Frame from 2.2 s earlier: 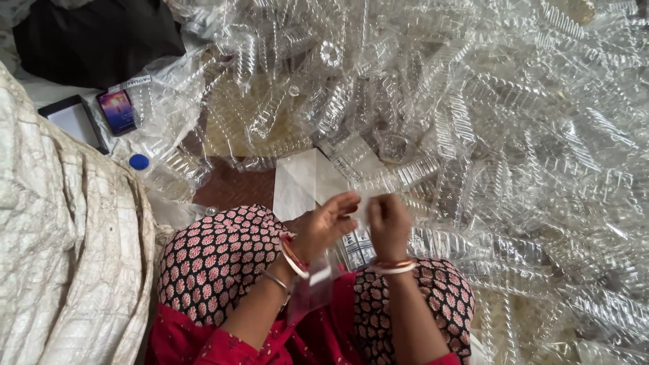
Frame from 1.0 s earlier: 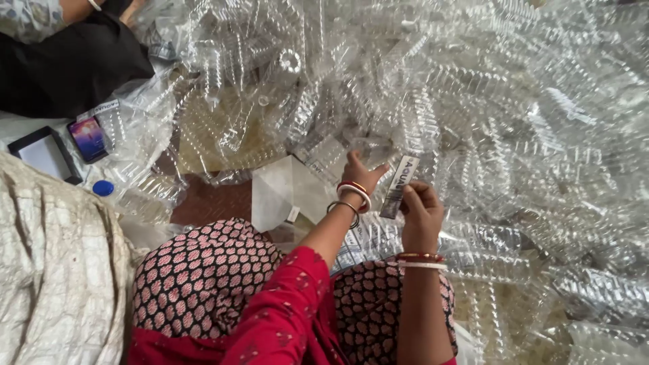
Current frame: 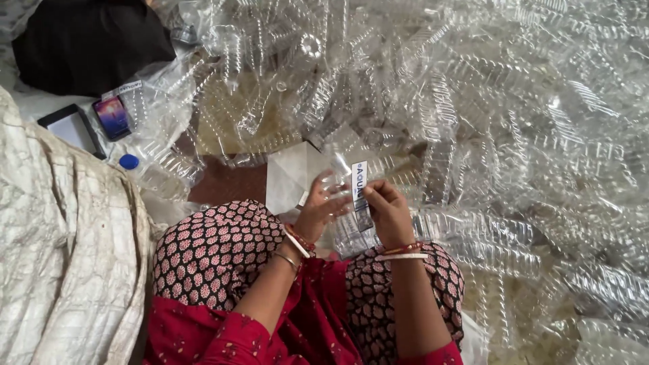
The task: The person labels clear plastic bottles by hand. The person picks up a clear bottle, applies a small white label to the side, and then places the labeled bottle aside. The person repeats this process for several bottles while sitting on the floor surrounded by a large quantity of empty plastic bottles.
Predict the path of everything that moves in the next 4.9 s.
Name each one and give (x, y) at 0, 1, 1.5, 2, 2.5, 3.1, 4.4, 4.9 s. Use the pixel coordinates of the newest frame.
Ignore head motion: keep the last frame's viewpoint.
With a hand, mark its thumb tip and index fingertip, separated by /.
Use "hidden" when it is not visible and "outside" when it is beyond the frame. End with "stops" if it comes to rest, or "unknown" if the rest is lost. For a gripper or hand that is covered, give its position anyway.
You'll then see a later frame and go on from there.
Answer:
clear plastic bottle: (343, 193) (322, 185) (178, 38) hidden hidden hidden hidden hidden
clear plastic bottle: hidden hidden hidden (370, 173) (370, 173) (370, 173) (401, 160) (358, 192)
small white printed label: (361, 195) (338, 203) (249, 21) hidden hidden hidden hidden hidden
small white printed label: hidden hidden hidden hidden hidden hidden (453, 184) (401, 188)
left hand: (343, 198)/(332, 169) (323, 197)/(309, 149) (215, 90)/(189, 42) (343, 189)/(335, 176) (339, 219)/(336, 220) (345, 216)/(353, 212) (416, 159)/(412, 153) (350, 201)/(340, 175)
right hand: (368, 191)/(368, 189) (339, 208)/(348, 213) (355, 222)/(360, 212) (376, 197)/(379, 187) (358, 210)/(357, 203) (360, 209)/(363, 209) (455, 179)/(457, 180) (408, 184)/(405, 185)

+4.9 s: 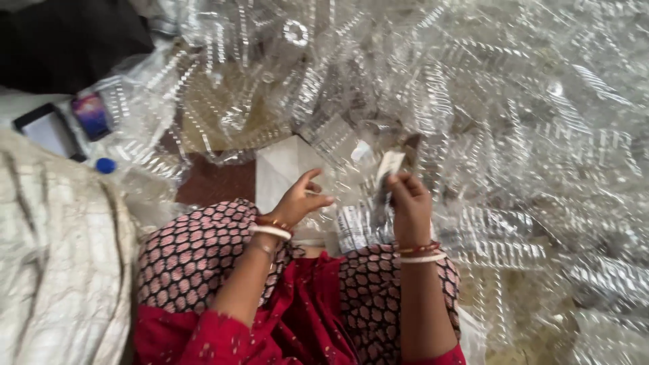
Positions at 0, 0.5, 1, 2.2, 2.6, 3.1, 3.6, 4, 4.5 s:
clear plastic bottle: (343, 188) (321, 181) (325, 185) hidden hidden hidden hidden hidden hidden
clear plastic bottle: hidden hidden hidden hidden hidden hidden hidden (377, 139) (396, 139)
small white printed label: (385, 182) (332, 205) (333, 219) hidden hidden hidden hidden hidden hidden
small white printed label: hidden hidden hidden hidden hidden hidden (363, 188) (370, 178) (451, 169)
backing sheet of labels: (357, 227) (357, 227) (357, 227) (357, 227) (341, 224) (332, 231) (345, 218) (334, 235) (334, 235)
left hand: (333, 198)/(323, 170) (317, 211)/(305, 177) (315, 224)/(299, 174) (332, 201)/(326, 195) (326, 210)/(327, 208) (332, 206)/(341, 199) (339, 191)/(341, 172) (355, 162)/(362, 153) (404, 134)/(397, 115)
right hand: (392, 179)/(390, 179) (335, 195)/(332, 197) (332, 201)/(335, 207) (359, 193)/(357, 188) (348, 205)/(348, 201) (349, 200)/(352, 202) (370, 172)/(373, 174) (377, 177)/(377, 173) (461, 170)/(462, 171)

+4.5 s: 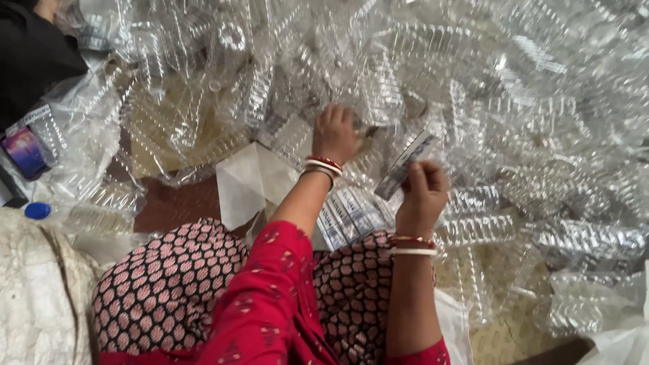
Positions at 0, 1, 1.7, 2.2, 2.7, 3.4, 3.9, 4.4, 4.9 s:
clear plastic bottle: (350, 137) (284, 178) (250, 175) hidden hidden hidden hidden hidden hidden
small white printed label: (406, 164) (299, 201) (269, 194) hidden hidden hidden hidden hidden hidden
small white printed label: hidden hidden hidden hidden hidden hidden (323, 203) (290, 194) (374, 163)
backing sheet of labels: (350, 215) (350, 215) (350, 215) (350, 215) (323, 221) (293, 245) (296, 231) (311, 236) (311, 236)
left hand: (357, 130)/(348, 112) (278, 203)/(270, 179) (248, 200)/(231, 166) outside (310, 206)/(301, 196) (299, 208)/(307, 203) (282, 210)/(287, 201) (288, 197)/(283, 173) (333, 165)/(320, 139)
right hand: (415, 164)/(416, 165) (304, 191)/(303, 194) (285, 219)/(294, 223) (326, 206)/(327, 205) (333, 194)/(335, 186) (300, 218)/(311, 211) (340, 188)/(337, 188) (300, 199)/(299, 187) (380, 170)/(379, 167)

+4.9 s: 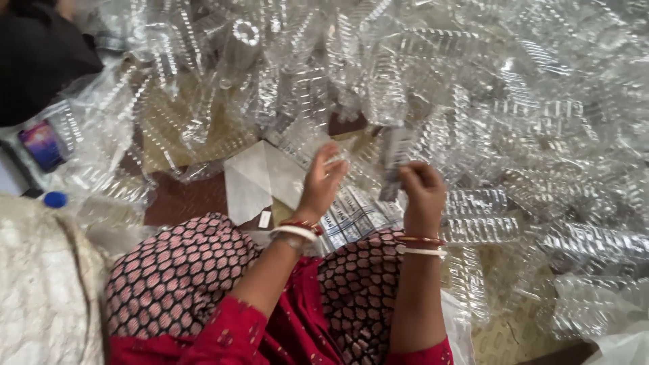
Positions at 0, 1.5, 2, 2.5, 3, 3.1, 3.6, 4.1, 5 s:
clear plastic bottle: hidden (292, 176) (207, 140) hidden hidden hidden hidden hidden hidden
small white printed label: (393, 164) (310, 205) (236, 174) hidden hidden hidden hidden hidden hidden
small white printed label: hidden hidden hidden hidden hidden hidden hidden (338, 204) (315, 193)
backing sheet of labels: (353, 217) (353, 217) (353, 217) (318, 232) (325, 229) (324, 227) (321, 235) (319, 232) (313, 239)
left hand: (353, 164)/(340, 139) (292, 207)/(268, 167) (199, 189)/(162, 138) (244, 168)/(232, 145) (320, 216)/(317, 215) (320, 211)/(319, 211) (325, 206)/(331, 205) (313, 208)/(317, 206) (298, 189)/(308, 182)
right hand: (400, 171)/(399, 168) (311, 201)/(314, 203) (290, 234)/(298, 231) (342, 199)/(344, 195) (340, 204)/(342, 197) (337, 206)/(340, 201) (336, 204)/(340, 203) (353, 189)/(351, 189) (321, 195)/(323, 188)

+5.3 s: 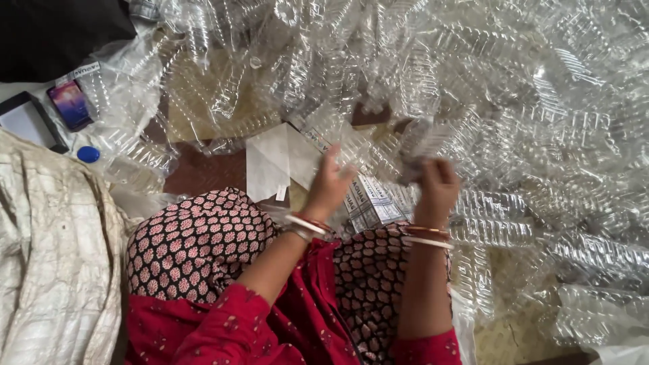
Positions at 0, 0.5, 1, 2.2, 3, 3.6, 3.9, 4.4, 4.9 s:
clear plastic bottle: (375, 159) (381, 167) (323, 160) (247, 55) hidden hidden hidden hidden hidden
small white printed label: (424, 152) (435, 145) (340, 179) (282, 78) hidden hidden hidden hidden hidden
small white printed label: hidden hidden hidden hidden hidden hidden hidden (391, 179) (345, 167)
backing sheet of labels: (370, 205) (370, 205) (370, 205) (370, 205) (361, 201) (350, 206) (349, 204) (353, 204) (403, 160)
left hand: (358, 166)/(344, 144) (381, 184)/(382, 153) (319, 153)/(310, 151) (237, 55)/(227, 34) (351, 196)/(349, 186) (351, 194)/(359, 182) (348, 194)/(357, 180) (333, 201)/(333, 180) (333, 162)/(331, 141)
right hand: (425, 160)/(424, 160) (429, 157)/(432, 155) (347, 178)/(342, 181) (337, 197)/(341, 198) (384, 178)/(383, 178) (356, 192)/(367, 193) (363, 188)/(366, 189) (408, 169)/(405, 172) (350, 178)/(355, 165)

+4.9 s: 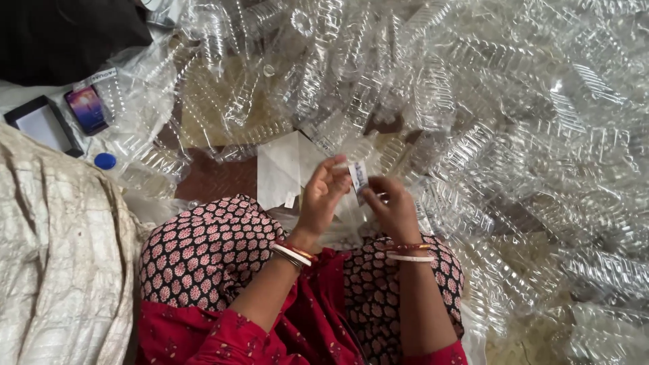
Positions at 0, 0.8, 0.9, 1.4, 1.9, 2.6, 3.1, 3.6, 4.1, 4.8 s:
clear plastic bottle: hidden (357, 141) (362, 142) (359, 155) (359, 162) (371, 166) (369, 165) (365, 161) (99, 23) hidden
small white printed label: (359, 182) (417, 178) (415, 181) (385, 184) (365, 189) (366, 199) (365, 190) (369, 187) hidden hidden
backing sheet of labels: (350, 218) (350, 218) (350, 218) (350, 218) (350, 218) (350, 218) (350, 218) (350, 218) (350, 218) (397, 203)
left hand: (347, 178)/(346, 156) (356, 150)/(374, 144) (359, 144)/(374, 142) (359, 112)/(355, 105) (366, 136)/(362, 127) (390, 162)/(377, 123) (390, 152)/(380, 119) (382, 153)/(366, 112) (228, 100)/(203, 55) (379, 191)/(366, 178)
right hand: (363, 193)/(368, 180) (416, 183)/(412, 184) (417, 182)/(412, 182) (390, 183)/(382, 185) (367, 185)/(366, 191) (361, 187)/(369, 203) (354, 198)/(359, 211) (361, 210)/(374, 173) (371, 201)/(378, 174) (438, 169)/(438, 161)

